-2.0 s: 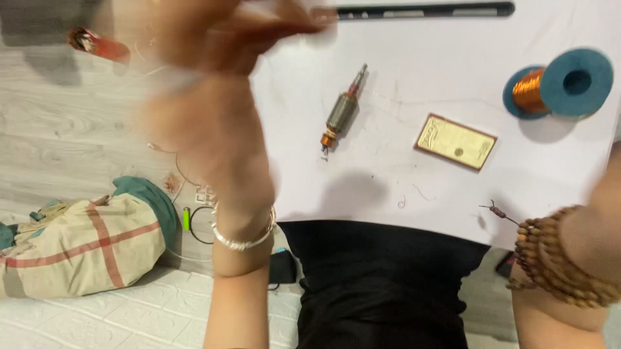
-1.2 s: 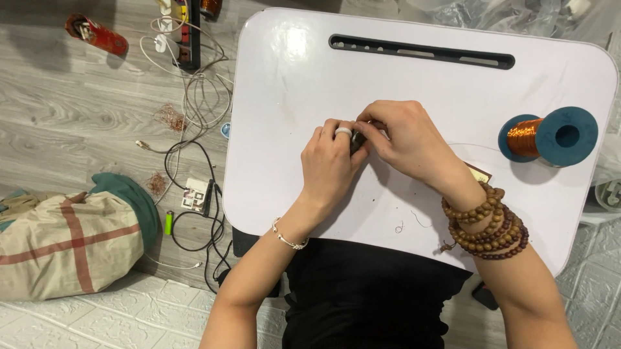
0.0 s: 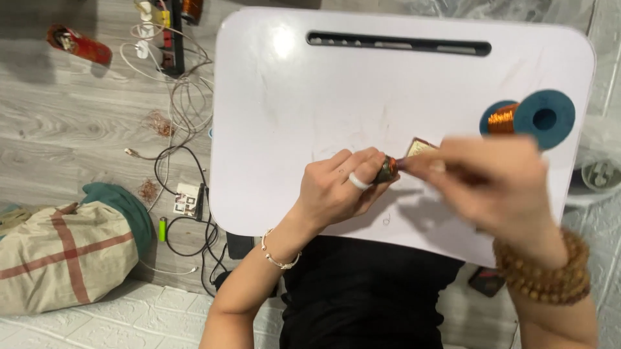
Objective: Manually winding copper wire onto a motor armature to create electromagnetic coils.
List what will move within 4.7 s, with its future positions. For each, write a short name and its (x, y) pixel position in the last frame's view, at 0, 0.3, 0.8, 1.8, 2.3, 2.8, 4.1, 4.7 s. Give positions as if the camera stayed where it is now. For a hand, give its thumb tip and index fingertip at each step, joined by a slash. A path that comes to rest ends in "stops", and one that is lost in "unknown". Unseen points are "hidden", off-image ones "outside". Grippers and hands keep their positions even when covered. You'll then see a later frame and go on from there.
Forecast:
motor armature with copper windings: (382, 170) (335, 167) (352, 147) (368, 121) (435, 57) (466, 43) (471, 46) (432, 52)
left hand: (391, 175)/(380, 159) (364, 181)/(334, 152) (383, 156)/(352, 133) (408, 121)/(376, 100) (437, 45)/outside (480, 23)/(511, 11) (480, 22)/outside outside
right hand: (411, 167)/(413, 160) (432, 155)/(425, 156) (393, 174)/(392, 147) (422, 130)/(413, 135) (487, 70)/(468, 84) (507, 71)/(505, 65) (529, 57)/(524, 52) (535, 37)/(534, 34)

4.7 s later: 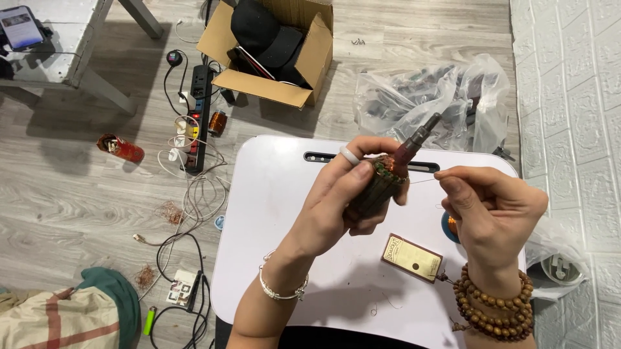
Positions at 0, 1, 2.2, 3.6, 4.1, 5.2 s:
motor armature with copper windings: (380, 184) (369, 175) (377, 176) (389, 175) (416, 185) (419, 180)
left hand: (371, 165)/(400, 152) (371, 183)/(389, 150) (381, 185)/(392, 149) (402, 185)/(410, 150) (418, 189)/(441, 159) (424, 185)/(443, 155)
right hand: (446, 173)/(447, 170) (451, 176)/(452, 171) (453, 175)/(452, 172) (420, 202)/(424, 188) (436, 200)/(433, 207) (434, 194)/(432, 198)

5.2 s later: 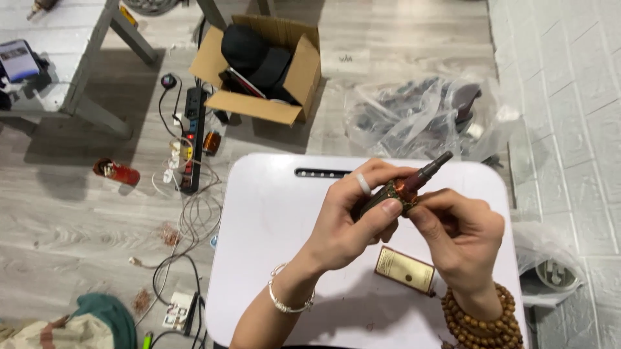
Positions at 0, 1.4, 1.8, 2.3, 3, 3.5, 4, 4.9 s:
left hand: (398, 200)/(417, 170) (389, 195)/(402, 155) (388, 206)/(411, 166) (392, 197)/(403, 160) (390, 192)/(401, 157) (387, 198)/(405, 164) (391, 204)/(410, 172) (388, 193)/(405, 158)

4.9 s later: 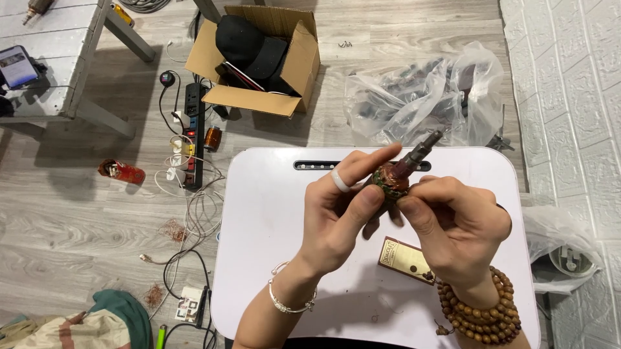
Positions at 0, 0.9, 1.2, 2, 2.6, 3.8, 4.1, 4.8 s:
motor armature with copper windings: (388, 183) (373, 196) (375, 194) (379, 194) (381, 196) (382, 194) (383, 191) (379, 170)
left hand: (376, 188)/(395, 150) (372, 209)/(389, 171) (375, 205)/(389, 172) (366, 188)/(397, 158) (357, 189)/(393, 165) (362, 188)/(360, 182) (366, 193)/(361, 178) (374, 173)/(382, 152)
right hand: (403, 198)/(407, 203) (396, 205)/(405, 206) (395, 205)/(403, 208) (400, 204)/(406, 203) (405, 205)/(405, 196) (409, 203)/(413, 199) (406, 199)/(407, 195) (401, 180)/(403, 187)

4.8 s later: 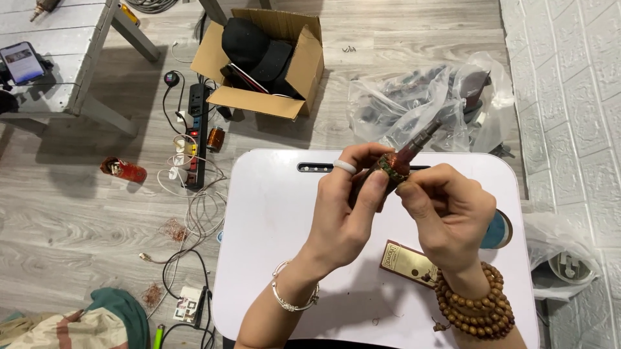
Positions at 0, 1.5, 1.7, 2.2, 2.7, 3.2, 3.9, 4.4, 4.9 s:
motor armature with copper windings: (386, 173) (392, 183) (386, 187) (388, 187) (391, 185) (391, 184) (393, 175) (390, 179) (389, 180)
left hand: (383, 176)/(390, 155) (388, 190)/(405, 163) (397, 197)/(403, 164) (388, 195)/(398, 170) (387, 189)/(396, 168) (390, 191)/(405, 165) (392, 184)/(406, 149) (387, 186)/(402, 158) (386, 186)/(402, 158)
right hand: (408, 183)/(408, 190) (409, 198)/(415, 201) (410, 197)/(416, 201) (407, 200)/(411, 199) (408, 197)/(412, 198) (408, 197)/(413, 198) (403, 188)/(414, 197) (406, 193)/(413, 199) (412, 192)/(417, 198)

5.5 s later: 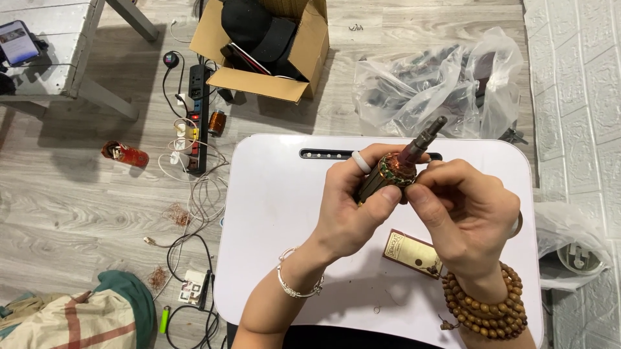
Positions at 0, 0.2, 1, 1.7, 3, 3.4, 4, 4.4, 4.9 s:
motor armature with copper windings: (389, 174) (388, 175) (386, 176) (394, 167) (399, 167) (401, 170) (397, 159) (400, 161) (395, 169)
left hand: (400, 189)/(414, 153) (398, 190)/(413, 155) (390, 192)/(412, 163) (394, 174)/(405, 149) (396, 172)/(414, 152) (395, 171)/(420, 156) (404, 165)/(414, 134) (398, 162)/(414, 136) (407, 179)/(413, 143)
right hand: (413, 186)/(421, 191) (413, 187)/(418, 193) (407, 190)/(412, 191) (411, 179)/(416, 184) (417, 179)/(421, 180) (417, 182)/(421, 183) (414, 169)/(421, 176) (418, 172)/(423, 179) (419, 178)/(423, 184)

